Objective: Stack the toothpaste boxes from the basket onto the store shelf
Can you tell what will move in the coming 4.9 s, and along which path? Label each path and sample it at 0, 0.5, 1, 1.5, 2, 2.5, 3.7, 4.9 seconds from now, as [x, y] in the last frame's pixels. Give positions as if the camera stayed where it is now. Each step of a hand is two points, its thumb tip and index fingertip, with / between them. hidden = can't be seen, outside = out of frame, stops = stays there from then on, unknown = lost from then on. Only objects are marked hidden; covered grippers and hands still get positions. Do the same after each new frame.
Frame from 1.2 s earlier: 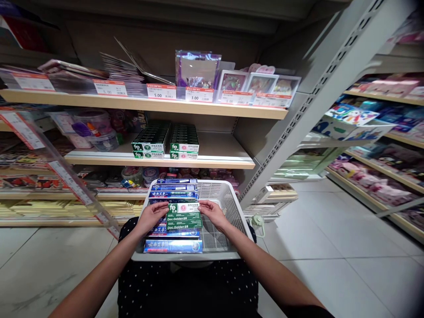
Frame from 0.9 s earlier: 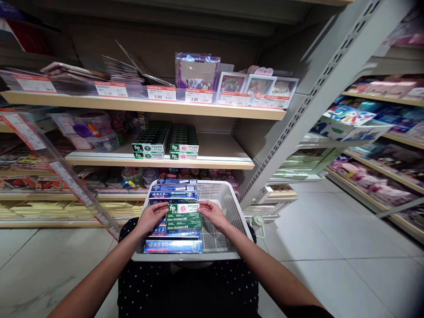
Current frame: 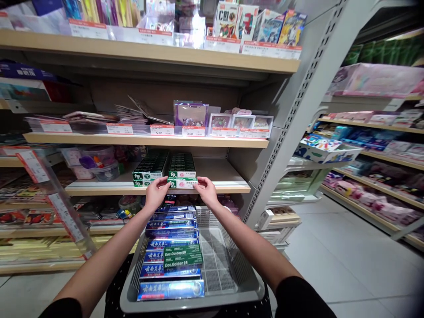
green and white toothpaste box: [182, 184] [183, 177] stops
green and white toothpaste box: [182, 251] [182, 251] [182, 251] [182, 251] [182, 251] [182, 250] [182, 241] [181, 188]
left hand: [172, 183]/[168, 178] [172, 175]/[170, 171] [172, 173]/[171, 170] [176, 180]/[170, 170] [168, 231]/[171, 223] [166, 252]/[173, 242] [169, 241]/[165, 239] [169, 188]/[167, 183]
right hand: [194, 185]/[196, 180] [194, 176]/[195, 171] [194, 174]/[194, 171] [194, 179]/[199, 172] [202, 225]/[201, 217] [198, 248]/[194, 243] [197, 241]/[197, 234] [193, 189]/[196, 183]

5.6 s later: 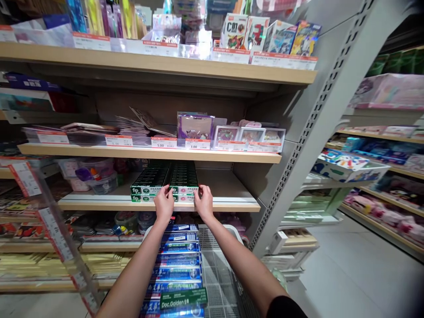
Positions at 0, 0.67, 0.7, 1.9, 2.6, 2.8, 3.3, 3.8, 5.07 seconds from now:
green and white toothpaste box: [184, 299] [184, 299] [184, 299] [182, 297] [182, 284] [182, 282] [182, 236] [183, 192] [183, 193]
left hand: [172, 189]/[170, 185] [173, 190]/[170, 182] [173, 190]/[170, 182] [164, 313]/[169, 288] [164, 288]/[164, 279] [165, 287]/[164, 279] [166, 236]/[165, 226] [171, 191]/[170, 185] [149, 254]/[144, 238]
right hand: [197, 190]/[196, 186] [196, 190]/[196, 185] [196, 190]/[196, 185] [200, 311]/[196, 286] [202, 280]/[202, 279] [202, 278]/[202, 278] [199, 236]/[201, 230] [196, 193]/[197, 191] [200, 250]/[202, 241]

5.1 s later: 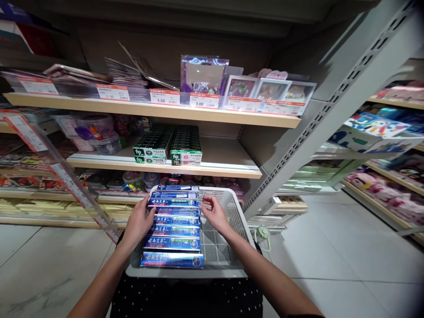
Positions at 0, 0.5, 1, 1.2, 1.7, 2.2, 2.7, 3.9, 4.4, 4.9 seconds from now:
blue toothpaste box: [174, 202] [176, 203] [183, 199] [185, 199] [231, 172] [238, 164] [233, 160] stops
blue toothpaste box: [174, 194] [174, 194] [174, 194] [174, 194] [174, 194] [174, 194] [174, 194] [174, 194] [182, 196] [186, 194]
right hand: [200, 205]/[203, 198] [196, 210]/[200, 196] [205, 201]/[205, 195] [207, 200]/[206, 195] [252, 178]/[255, 169] [255, 167]/[259, 160] [250, 162]/[251, 154] [209, 192]/[210, 184] [206, 197]/[201, 193] [208, 194]/[209, 192]

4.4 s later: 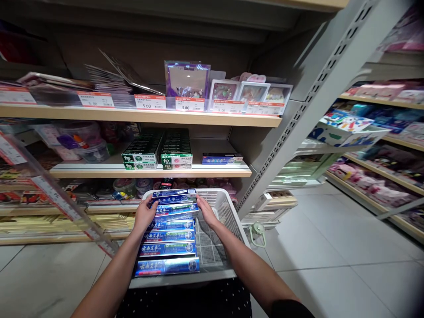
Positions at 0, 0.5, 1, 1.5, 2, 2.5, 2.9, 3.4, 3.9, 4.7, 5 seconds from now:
blue toothpaste box: [174, 200] [178, 198] [181, 197] [210, 177] [225, 165] [223, 162] [224, 162] [223, 159] stops
left hand: [158, 201]/[155, 195] [160, 198]/[158, 196] [163, 198]/[161, 195] [190, 178]/[186, 173] [209, 168]/[207, 162] [207, 162]/[205, 159] [208, 164]/[205, 158] [174, 207]/[177, 199] [161, 221]/[155, 203] [157, 212]/[152, 209] [157, 213]/[155, 206]
right hand: [198, 199]/[194, 195] [200, 196]/[202, 194] [200, 195]/[203, 189] [225, 178]/[232, 169] [239, 167]/[246, 159] [236, 163]/[242, 156] [236, 164]/[246, 154] [208, 203]/[209, 195] [196, 215]/[198, 202] [197, 210]/[198, 202] [194, 212]/[196, 201]

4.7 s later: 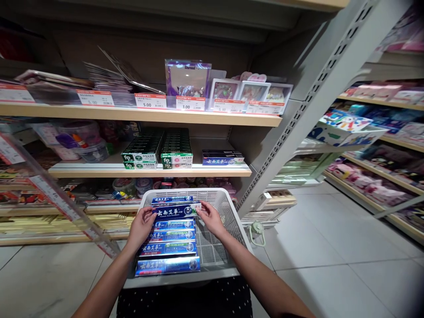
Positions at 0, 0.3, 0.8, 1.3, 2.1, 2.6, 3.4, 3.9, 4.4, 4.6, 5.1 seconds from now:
blue toothpaste box: [177, 211] [176, 210] [203, 192] [227, 165] [224, 161] stops
blue toothpaste box: [172, 200] [172, 200] [172, 200] [172, 200] [172, 200] [172, 200] [172, 200] [175, 200] [177, 200] [178, 199] [182, 197]
left hand: [157, 212]/[152, 209] [158, 213]/[155, 206] [183, 195]/[179, 188] [209, 168]/[206, 164] [208, 162]/[206, 158] [209, 172]/[205, 159] [162, 204]/[158, 196] [164, 207]/[158, 196] [163, 204]/[163, 201] [165, 205]/[162, 200] [164, 200]/[161, 194]
right hand: [197, 210]/[198, 202] [194, 211]/[196, 200] [217, 193]/[223, 181] [238, 168]/[247, 158] [235, 162]/[242, 154] unknown

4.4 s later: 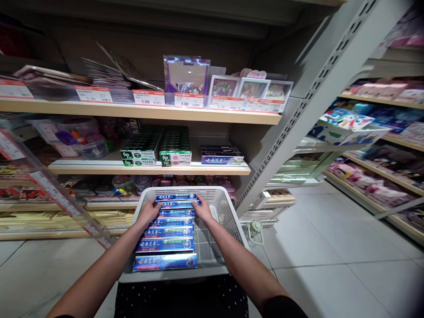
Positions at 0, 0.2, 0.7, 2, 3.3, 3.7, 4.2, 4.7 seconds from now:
blue toothpaste box: [176, 197] [176, 196] [180, 194] [226, 162] [223, 160] stops
left hand: [162, 201]/[162, 198] [163, 202]/[161, 197] [162, 197]/[160, 191] [207, 164]/[205, 160] [194, 184]/[197, 174] [156, 201]/[156, 194] [162, 211]/[160, 202] [163, 207]/[158, 198]
right hand: [192, 202]/[194, 194] [192, 202]/[194, 194] [200, 192]/[201, 187] [236, 165]/[248, 157] [232, 174]/[243, 163] [201, 200]/[203, 188] [199, 212]/[198, 199] [197, 204]/[198, 199]

